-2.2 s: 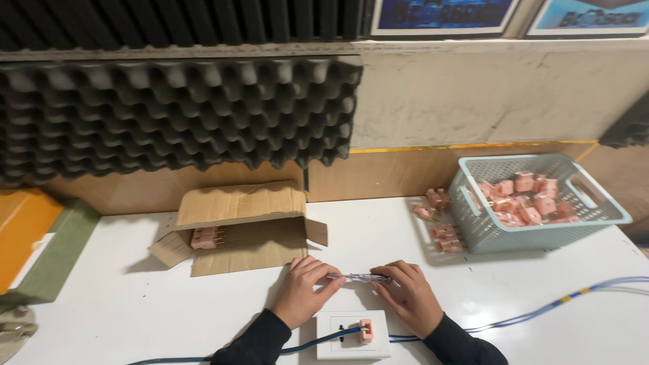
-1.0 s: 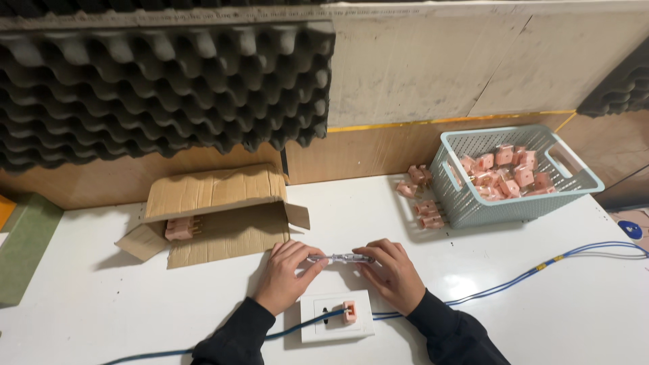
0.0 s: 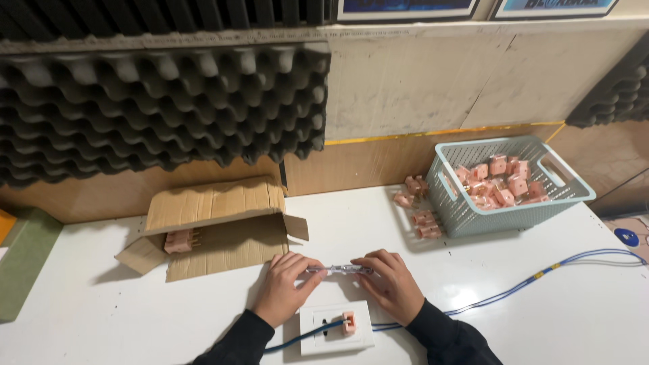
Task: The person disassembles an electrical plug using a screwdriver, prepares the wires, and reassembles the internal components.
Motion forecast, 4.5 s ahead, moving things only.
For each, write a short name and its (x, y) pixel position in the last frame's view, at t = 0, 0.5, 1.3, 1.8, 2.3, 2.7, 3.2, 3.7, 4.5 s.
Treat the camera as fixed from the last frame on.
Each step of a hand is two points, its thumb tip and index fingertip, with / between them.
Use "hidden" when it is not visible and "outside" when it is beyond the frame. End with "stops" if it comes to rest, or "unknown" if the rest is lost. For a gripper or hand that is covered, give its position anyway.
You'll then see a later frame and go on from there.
left hand: (325, 273)/(319, 274) (325, 275)/(318, 273) (326, 270)/(320, 270) (323, 271)/(319, 270) (322, 269)/(319, 269) (324, 271)/(319, 271) (319, 268)/(317, 265) (318, 293)/(325, 274) (323, 353)/(309, 323)
right hand: (358, 275)/(352, 264) (357, 275)/(351, 263) (357, 276)/(352, 260) (358, 276)/(349, 263) (357, 275)/(349, 265) (356, 276)/(351, 265) (363, 268)/(356, 252) (363, 290)/(351, 271) (342, 327)/(346, 315)

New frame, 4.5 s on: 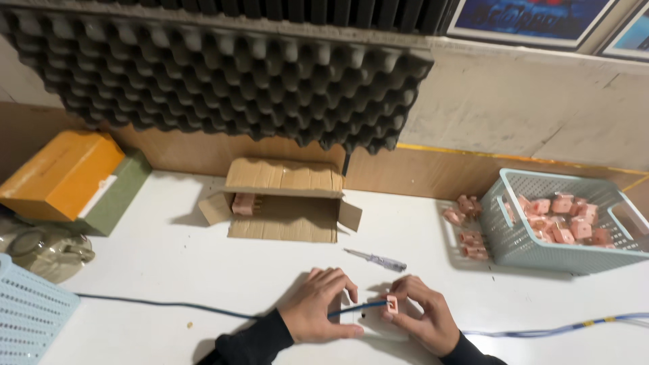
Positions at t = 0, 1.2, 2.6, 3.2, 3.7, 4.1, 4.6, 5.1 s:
clear-handled tester screwdriver: (379, 261) (379, 261) (379, 261) (379, 261) (385, 253) (411, 272) (400, 285) (392, 285)
pink plug with dark blue cable: (391, 304) (385, 284) (379, 285) (369, 297) (371, 307) (374, 313) stops
white socket box with blue wires: (371, 318) (375, 309) (441, 248) stops
left hand: (360, 333)/(351, 303) (348, 292)/(346, 288) (341, 287)/(355, 275) (369, 300)/(377, 278) (382, 313)/(370, 298) (383, 321)/(362, 309) stops
right hand: (382, 315)/(386, 305) (382, 325)/(399, 254) (385, 291)/(389, 276) (380, 289)/(378, 303) (392, 266)/(396, 263) (426, 276)/(420, 267) (391, 302)/(414, 282) (397, 296)/(398, 276)

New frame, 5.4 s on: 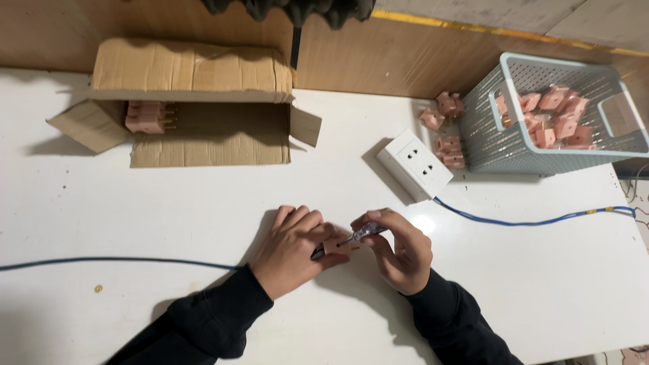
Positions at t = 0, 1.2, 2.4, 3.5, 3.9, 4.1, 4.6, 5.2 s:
clear-handled tester screwdriver: (362, 233) (356, 230) (363, 239) (368, 238) (374, 241) (371, 241) (395, 190) (364, 224)
pink plug with dark blue cable: (337, 245) (336, 243) (336, 245) (338, 245) (338, 243) (338, 240) (327, 220) (292, 182)
pink plug cover: (337, 244) (336, 242) (336, 244) (338, 244) (338, 242) (339, 239) (327, 220) (292, 182)
left hand: (350, 258)/(327, 242) (348, 255)/(333, 240) (350, 261)/(336, 236) (349, 258)/(344, 237) (346, 252)/(340, 234) (350, 256)/(341, 236) (312, 225)/(330, 213) (290, 191)/(286, 175)
right hand: (365, 233)/(366, 210) (356, 227)/(360, 214) (376, 238)/(366, 215) (367, 242)/(368, 219) (382, 241)/(376, 222) (375, 245)/(373, 225) (409, 193)/(415, 180) (382, 218)/(376, 214)

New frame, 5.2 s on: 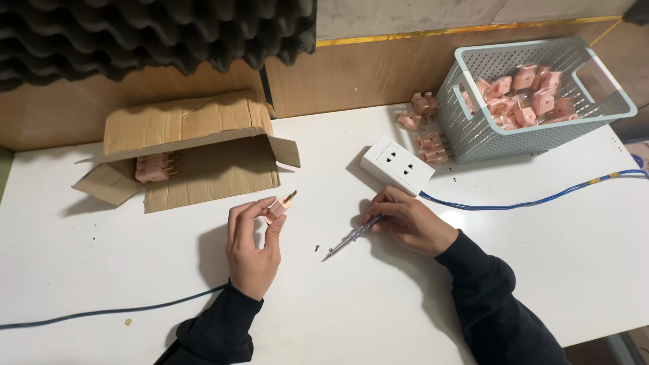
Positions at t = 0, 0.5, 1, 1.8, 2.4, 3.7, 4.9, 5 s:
clear-handled tester screwdriver: (355, 234) (336, 225) (337, 225) (380, 209) (307, 306) (375, 216) (359, 230) (358, 228)
pink plug with dark blue cable: (279, 207) (277, 214) (272, 217) (328, 249) (327, 250) (324, 253) (331, 255) (331, 254)
pink plug cover: (279, 207) (277, 214) (272, 217) (328, 248) (328, 248) hidden (349, 204) (349, 204)
small dark screw: (316, 247) (302, 242) (300, 237) hidden hidden hidden hidden hidden
left hand: (278, 216)/(272, 202) (275, 221)/(276, 201) (272, 224)/(271, 207) (331, 258)/(322, 243) (331, 262)/(321, 243) (331, 263)/(322, 247) (339, 263)/(323, 254) (338, 261)/(324, 252)
right hand: (370, 226)/(365, 223) (357, 219)/(344, 214) (361, 218)/(346, 214) (392, 206)/(379, 201) (301, 332)/(291, 323) (366, 225)/(366, 217) (358, 236)/(360, 219) (357, 235)/(359, 218)

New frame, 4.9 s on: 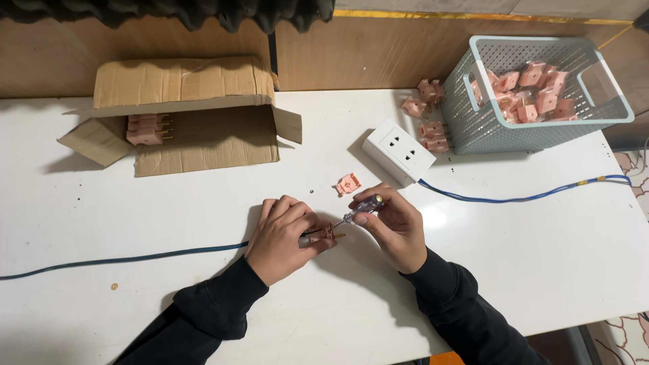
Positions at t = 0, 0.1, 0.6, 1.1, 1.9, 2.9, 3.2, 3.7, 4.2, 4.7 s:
clear-handled tester screwdriver: (357, 212) (356, 210) (354, 215) (352, 217) (340, 224) (350, 230) (349, 227) (351, 225) (376, 204) (375, 199)
left hand: (332, 243)/(316, 233) (331, 241)/(317, 231) (336, 240)/(315, 232) (335, 241)/(316, 233) (336, 241)/(316, 233) (330, 246)/(324, 231) (329, 246)/(326, 228) (328, 250)/(324, 229) (298, 213)/(290, 199) (309, 208)/(295, 186)
right hand: (355, 217)/(358, 200) (354, 216)/(357, 199) (351, 220)/(354, 204) (347, 224)/(351, 207) (345, 232)/(346, 206) (352, 234)/(352, 211) (356, 230)/(353, 208) (353, 231)/(358, 200) (386, 203)/(397, 180) (384, 198)/(397, 183)

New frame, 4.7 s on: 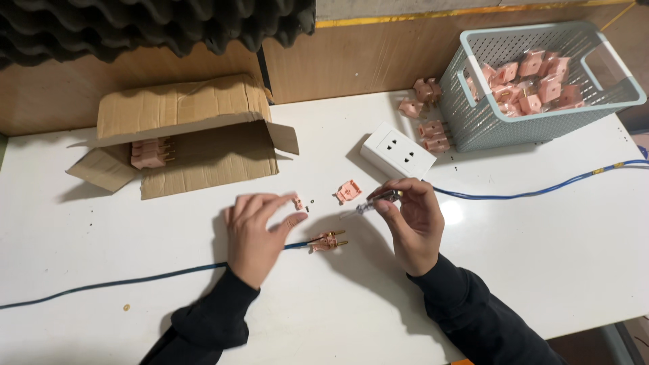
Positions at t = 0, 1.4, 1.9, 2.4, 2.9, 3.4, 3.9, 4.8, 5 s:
clear-handled tester screwdriver: (369, 204) (347, 226) (344, 226) (342, 229) (342, 227) (343, 230) (348, 225) stops
left hand: (307, 218)/(292, 196) (336, 250)/(320, 238) (334, 247)/(320, 237) (333, 249)/(313, 242) (331, 251)/(314, 242) (330, 250)/(318, 240) stops
right hand: (378, 202)/(390, 186) (352, 232)/(356, 209) (352, 229)/(348, 206) (350, 229)/(346, 210) (347, 232)/(347, 204) (349, 234)/(344, 210) (351, 229)/(355, 208) (358, 226)/(353, 194) (354, 228)/(354, 196)

